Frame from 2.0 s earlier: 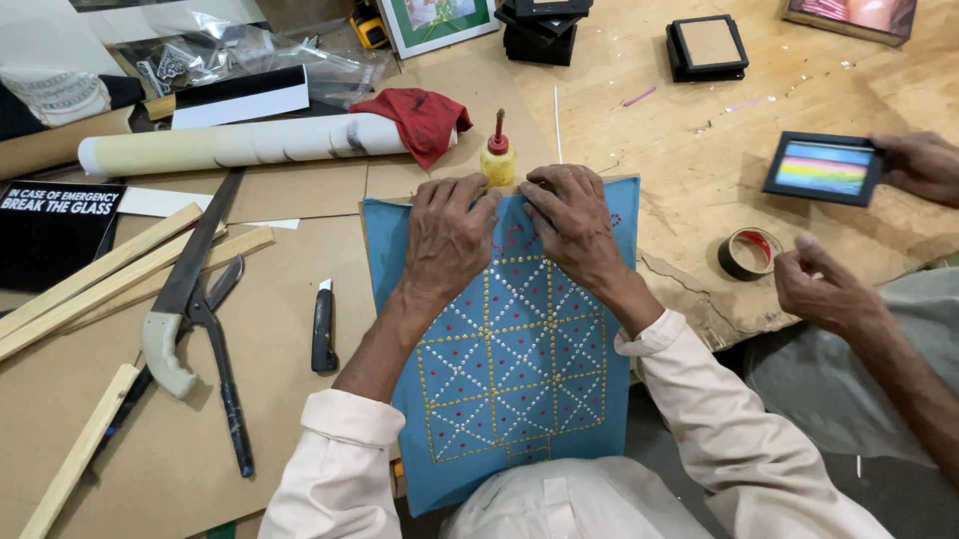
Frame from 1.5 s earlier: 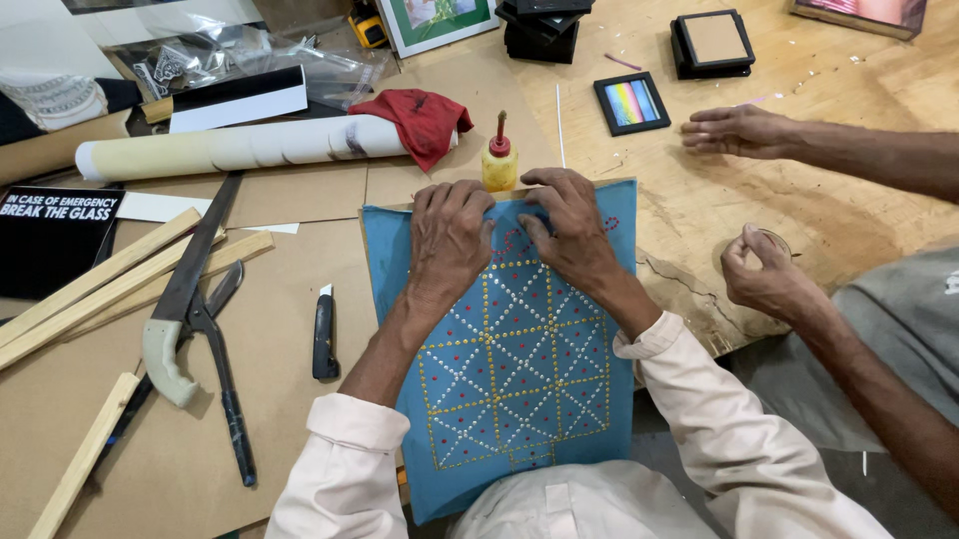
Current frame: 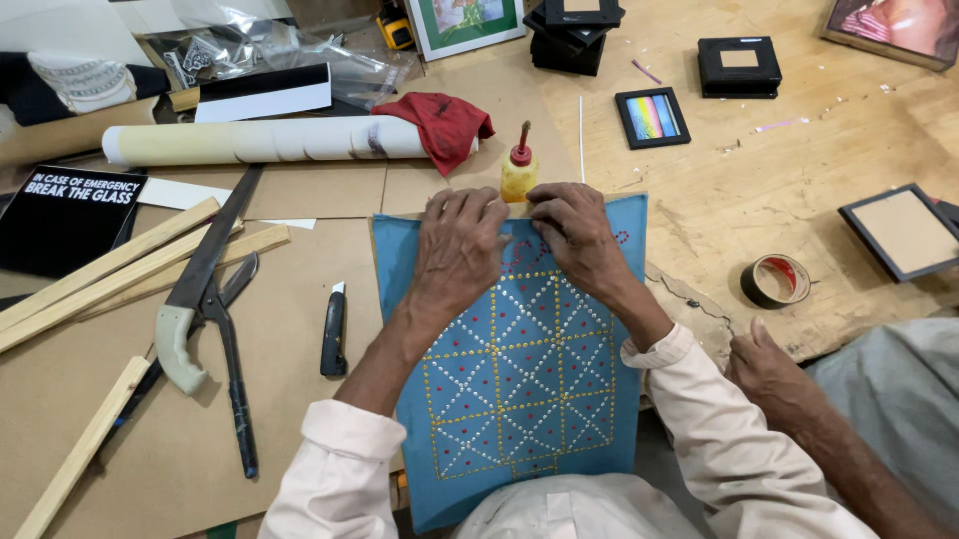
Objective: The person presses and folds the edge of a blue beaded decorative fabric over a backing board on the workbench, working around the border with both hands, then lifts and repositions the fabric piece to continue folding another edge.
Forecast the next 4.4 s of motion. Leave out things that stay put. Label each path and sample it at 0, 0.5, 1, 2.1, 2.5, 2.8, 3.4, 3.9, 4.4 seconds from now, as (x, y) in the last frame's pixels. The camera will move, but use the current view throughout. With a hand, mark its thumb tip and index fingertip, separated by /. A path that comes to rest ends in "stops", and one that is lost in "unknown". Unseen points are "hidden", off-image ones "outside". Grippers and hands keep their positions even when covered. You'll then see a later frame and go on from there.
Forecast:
left hand: (500, 237)/(499, 216) (520, 221)/(513, 214) (514, 206)/(504, 206) (480, 214)/(474, 188) (465, 221)/(461, 214) (458, 213)/(454, 213) (456, 195)/(443, 169) (424, 228)/(422, 205) (429, 220)/(427, 215)
right hand: (538, 226)/(537, 216) (544, 219)/(543, 213) (538, 207)/(541, 200) (500, 218)/(492, 195) (495, 220)/(488, 204) (494, 211)/(496, 203) (485, 197)/(478, 170) (453, 218)/(446, 201) (475, 214)/(471, 193)

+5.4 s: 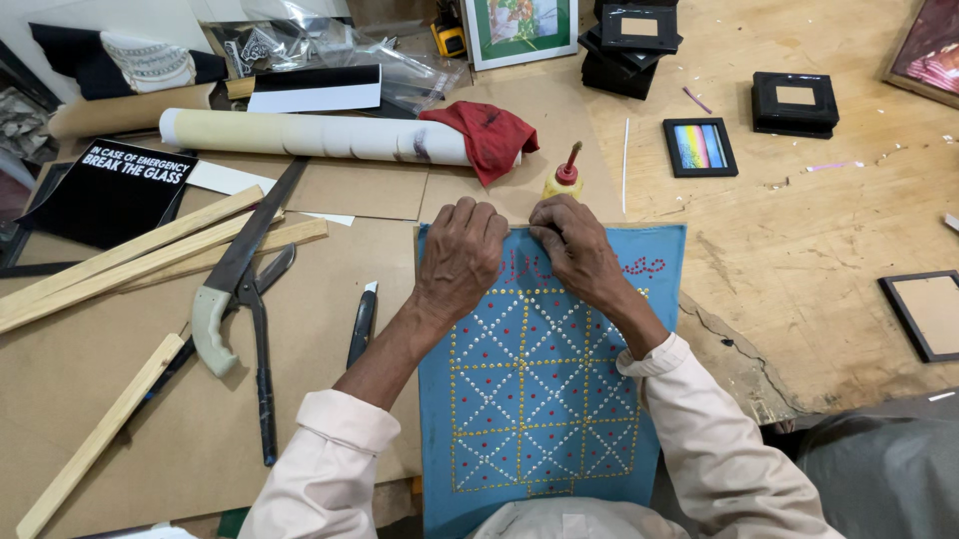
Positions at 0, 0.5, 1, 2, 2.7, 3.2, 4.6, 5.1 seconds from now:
blue beaded fabric on backing board: (542, 380) (545, 379) (545, 376) (545, 377) (540, 378) (536, 380) (530, 373) (525, 370)
left hand: (496, 232)/(494, 234) (502, 224)/(492, 208) (504, 223)/(485, 207) (497, 223)/(480, 209) (456, 248)/(460, 229) (455, 232)/(452, 229) (442, 233)/(428, 232) (408, 209)/(411, 226)
right hand: (536, 231)/(539, 223) (530, 226)/(530, 198) (525, 213)/(526, 220) (514, 229)/(536, 230) (485, 243)/(475, 225) (476, 234)/(484, 226) (452, 224)/(457, 217) (446, 217)/(456, 212)

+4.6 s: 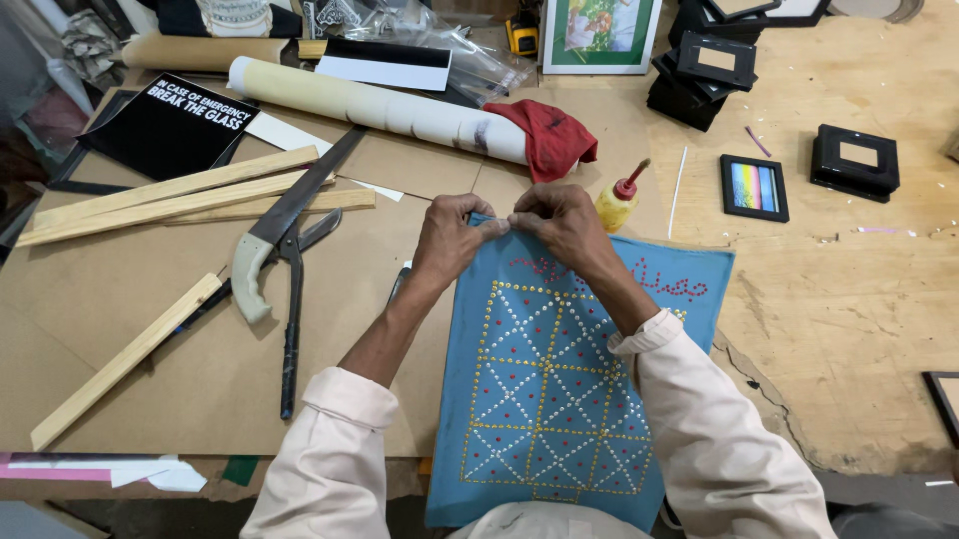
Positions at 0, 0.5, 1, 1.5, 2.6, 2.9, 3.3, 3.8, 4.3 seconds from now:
blue beaded fabric on backing board: (566, 377) (562, 373) (569, 381) (582, 375) (584, 381) (585, 379) (588, 378) (585, 374) (577, 376)
left hand: (505, 225)/(490, 221) (478, 195)/(474, 212) (497, 208)/(483, 220) (521, 202)/(509, 196) (620, 255)/(636, 230) (633, 257)/(645, 246) (638, 247)/(645, 240) (639, 243)/(642, 238) (651, 248)/(634, 237)
right hand: (515, 218)/(521, 212) (512, 210)/(522, 207) (532, 228)/(540, 208) (668, 259)/(677, 233) (662, 262)/(668, 241) (662, 266)/(668, 247) (663, 260)/(666, 249) (660, 250)/(666, 241) (658, 227)/(663, 215)

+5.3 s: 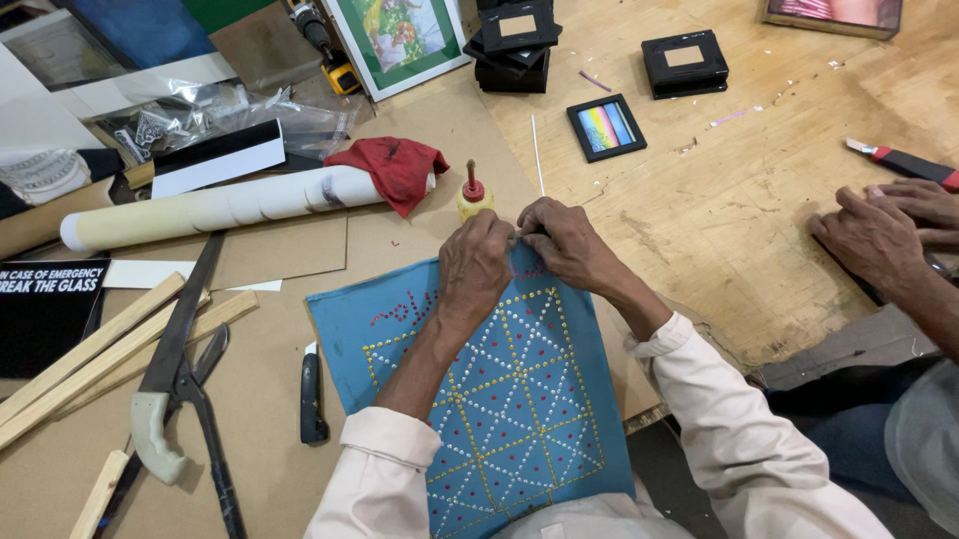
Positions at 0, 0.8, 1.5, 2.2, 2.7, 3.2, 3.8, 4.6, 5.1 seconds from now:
blue beaded fabric on backing board: (479, 398) (477, 392) (484, 392) (483, 391) (484, 392) (481, 392) (485, 395) (464, 421) (474, 416)
left hand: (507, 241)/(508, 237) (526, 233)/(507, 237) (549, 235)/(546, 229) (551, 225)/(546, 224) (547, 215)/(532, 210) (563, 217)/(538, 230) (554, 247)/(514, 228) (303, 287)/(259, 293) (306, 230)/(328, 278)
right hand: (530, 238)/(529, 228) (546, 200)/(545, 192) (572, 233)/(571, 222) (565, 221)/(570, 218) (563, 202)/(565, 190) (576, 230)/(561, 220) (568, 227)/(564, 215) (451, 261)/(467, 255) (512, 237)/(525, 244)

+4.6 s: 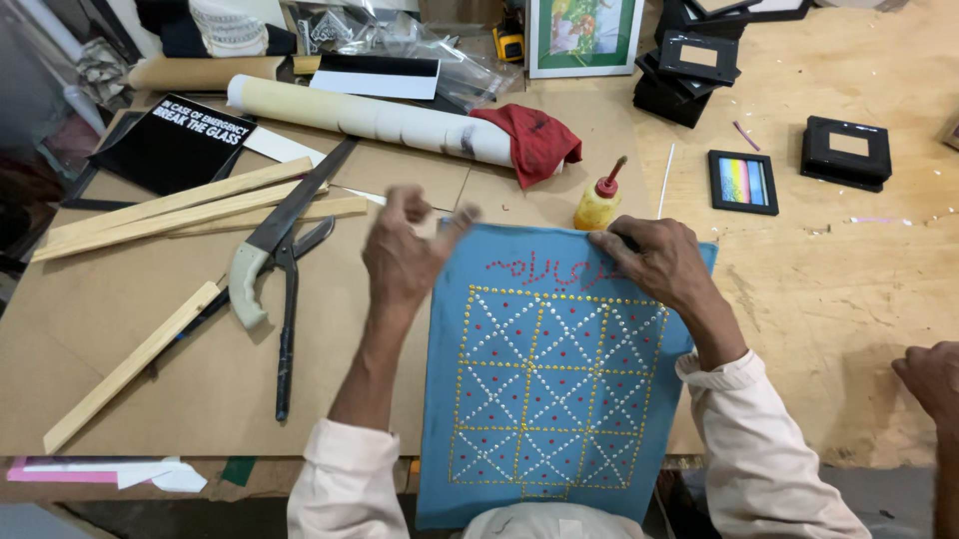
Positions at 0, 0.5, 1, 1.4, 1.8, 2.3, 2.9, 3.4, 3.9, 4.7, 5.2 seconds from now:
blue beaded fabric on backing board: (551, 377) (559, 377) (496, 363) (528, 380) (536, 361) (535, 351) (531, 352) (535, 353) (537, 348) (546, 343) (530, 345)
left hand: (476, 201)/(428, 193) (500, 153)/(487, 205) (626, 274)/(618, 256) (649, 312)/(648, 294) (688, 312)/(699, 287) (694, 298)/(707, 280) (689, 298)/(705, 282) (692, 297)/(714, 292) (685, 295)/(698, 287) (693, 281)/(688, 280) (682, 273)/(677, 273)
right hand: (594, 235)/(605, 237) (662, 235)/(665, 247) (694, 392)/(681, 421) (741, 386)/(783, 364) (724, 311)/(755, 290) (723, 302)/(750, 286) (722, 306)/(745, 282) (716, 313)/(732, 296) (714, 303)/(719, 289) (707, 293)/(719, 282) (692, 280)/(701, 272)

